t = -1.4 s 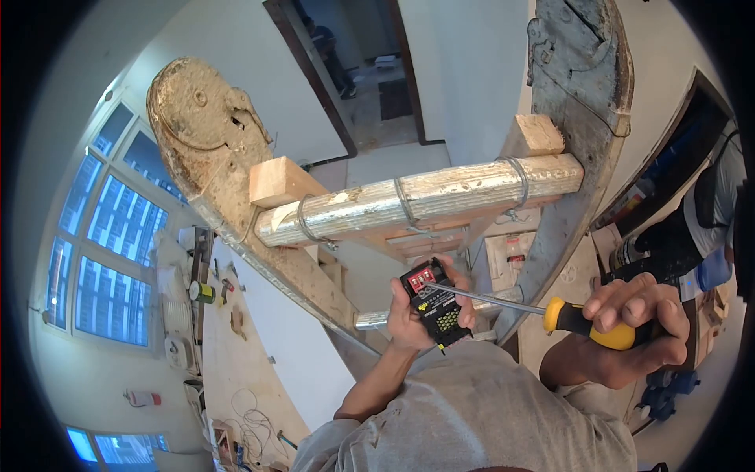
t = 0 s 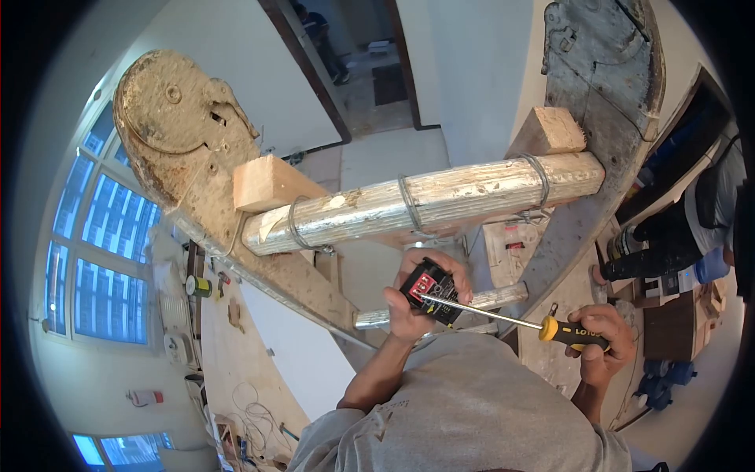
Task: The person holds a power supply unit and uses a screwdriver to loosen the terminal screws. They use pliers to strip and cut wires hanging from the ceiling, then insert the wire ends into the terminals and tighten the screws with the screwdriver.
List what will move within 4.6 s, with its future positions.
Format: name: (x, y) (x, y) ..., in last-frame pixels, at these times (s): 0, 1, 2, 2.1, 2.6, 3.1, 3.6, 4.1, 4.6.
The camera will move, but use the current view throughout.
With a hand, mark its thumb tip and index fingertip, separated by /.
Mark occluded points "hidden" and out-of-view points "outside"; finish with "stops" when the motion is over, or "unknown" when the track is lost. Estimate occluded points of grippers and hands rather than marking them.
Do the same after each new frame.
black power supply unit: (432, 293) (427, 275) (428, 288) (429, 287) (429, 284) (401, 275) (411, 280) stops
yellow and black screwdriver: (549, 328) (521, 343) (514, 348) (514, 350) (521, 343) (512, 314) (516, 319) stops
left hand: (375, 288)/(442, 266) (399, 267)/(449, 255) (427, 278)/(445, 280) (428, 276)/(446, 280) (429, 274)/(444, 276) (346, 266)/(410, 254) (364, 272)/(424, 263) stops
right hand: (587, 350)/(586, 315) (561, 332)/(532, 349) (540, 327)/(514, 366) (540, 327)/(514, 366) (542, 333)/(525, 359) (562, 318)/(542, 298) (569, 318)/(551, 306) (558, 335)/(555, 299) (565, 328)/(559, 299)

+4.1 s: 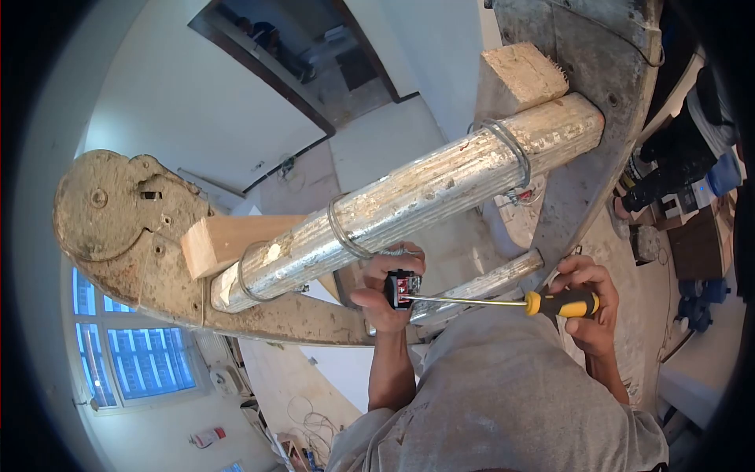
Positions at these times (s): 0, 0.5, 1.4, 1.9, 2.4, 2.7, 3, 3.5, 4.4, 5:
yellow and black screwdriver: (533, 303) (536, 303) (532, 304) (536, 303) (538, 301) (537, 302) (536, 303) (550, 292) (536, 296) (534, 298)
right hand: (581, 313)/(573, 268) (588, 302)/(577, 265) (589, 297)/(572, 270) (598, 307)/(579, 264) (588, 311)/(587, 260) (583, 316)/(583, 264) (572, 322)/(576, 276) (588, 309)/(580, 277) (573, 308)/(566, 281) (590, 286)/(564, 281)

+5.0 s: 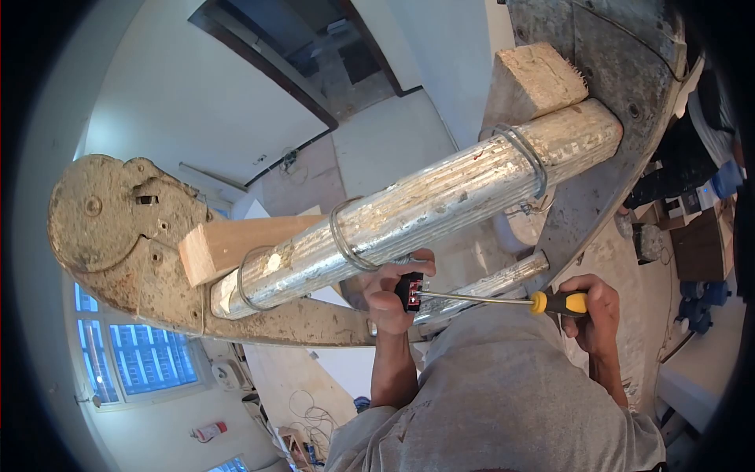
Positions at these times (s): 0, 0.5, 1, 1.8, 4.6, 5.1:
black power supply unit: (409, 291) (410, 293) (406, 305) outside (101, 453) hidden
yellow and black screwdriver: (539, 302) (541, 301) (562, 301) (677, 227) hidden hidden
right hand: (595, 292)/(569, 285) (586, 305)/(576, 278) (595, 322)/(583, 283) (642, 283)/(640, 232) (553, 300)/(555, 300) (696, 144)/(689, 118)

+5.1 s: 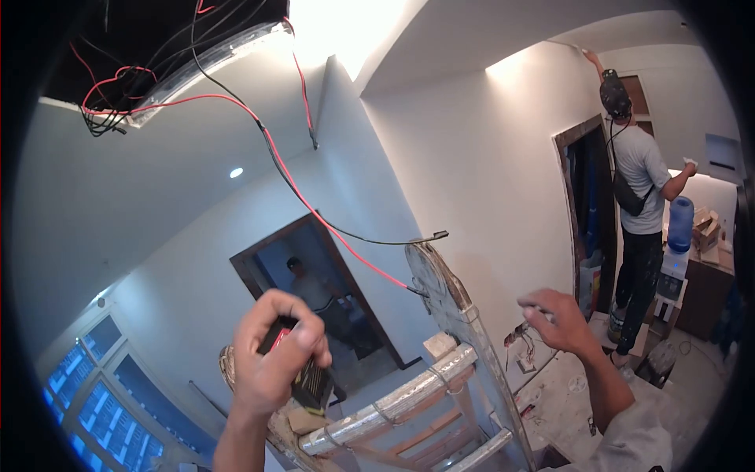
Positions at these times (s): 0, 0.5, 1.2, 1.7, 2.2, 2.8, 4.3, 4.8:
black power supply unit: (301, 368) (334, 278) (323, 314) (370, 302) (362, 278) (363, 252) hidden hidden
long red wire: (284, 171) (294, 180) (313, 195) (299, 177) (279, 170) (266, 173) hidden hidden
long black wire: (313, 212) (313, 212) (313, 212) (313, 212) (297, 206) (292, 203) hidden hidden
left hand: (297, 321)/(305, 321) (366, 263)/(360, 260) (358, 296)/(342, 285) (386, 283)/(396, 257) (385, 265)/(388, 251) (384, 238)/(383, 230) unknown
right hand: (530, 313)/(526, 303) (520, 312)/(511, 297) (434, 308)/(436, 276) (440, 285)/(449, 285) (436, 252)/(432, 227) (502, 238)/(491, 232) unknown

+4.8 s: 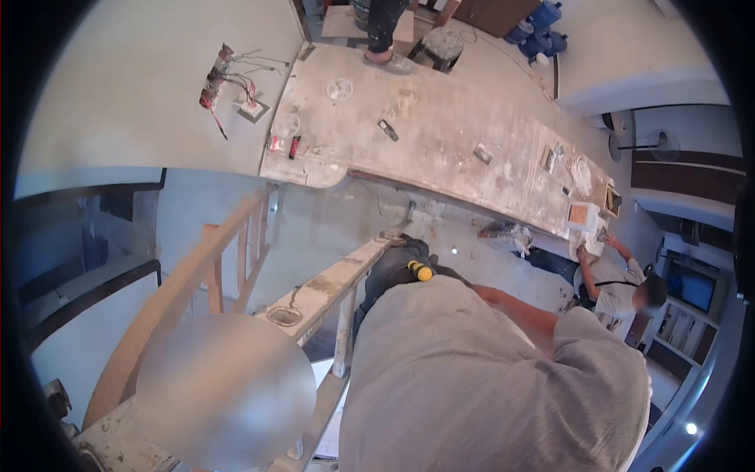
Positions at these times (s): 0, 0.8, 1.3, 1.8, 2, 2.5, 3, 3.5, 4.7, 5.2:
black power supply unit: hidden hidden outside outside outside (296, 449) (292, 463) (292, 455) (276, 447) (272, 442)

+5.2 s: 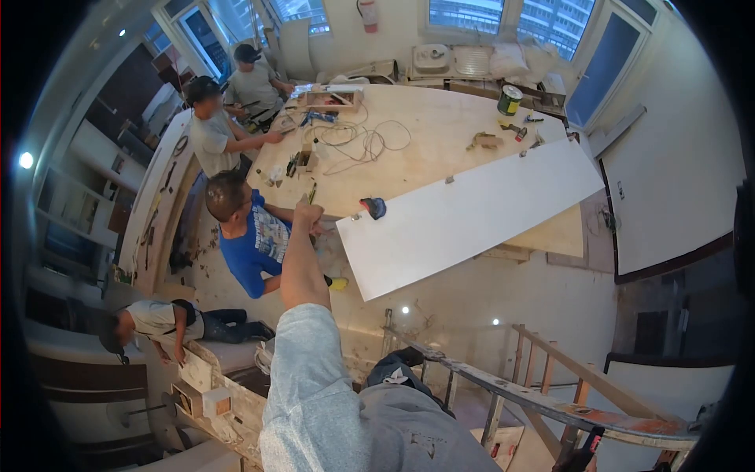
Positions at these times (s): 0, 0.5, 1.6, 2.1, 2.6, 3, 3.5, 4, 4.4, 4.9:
black power supply unit: (584, 451) (582, 450) (587, 441) (578, 443) (575, 446) (570, 450) (568, 452) (563, 460) (561, 461) outside
teal-handled pliers: hidden hidden (235, 213) (235, 215) (238, 109) (190, 80) (156, 136) (176, 126) (164, 125) (522, 432)
left hand: (317, 208)/(303, 192) (321, 208)/(310, 190) (254, 210)/(244, 223) (240, 208)/(243, 204) (241, 142)/(251, 129) (199, 117)/(208, 116) (95, 103)/(117, 95) (121, 74)/(142, 75) (106, 76)/(131, 73) (493, 439)/(514, 423)
right hand: outside/(580, 450) outside/(580, 448) outside/(566, 458) outside/(577, 451) outside/(572, 451) (554, 471)/(569, 453) outside/(573, 450) outside/(570, 457) outside/(565, 461) outside

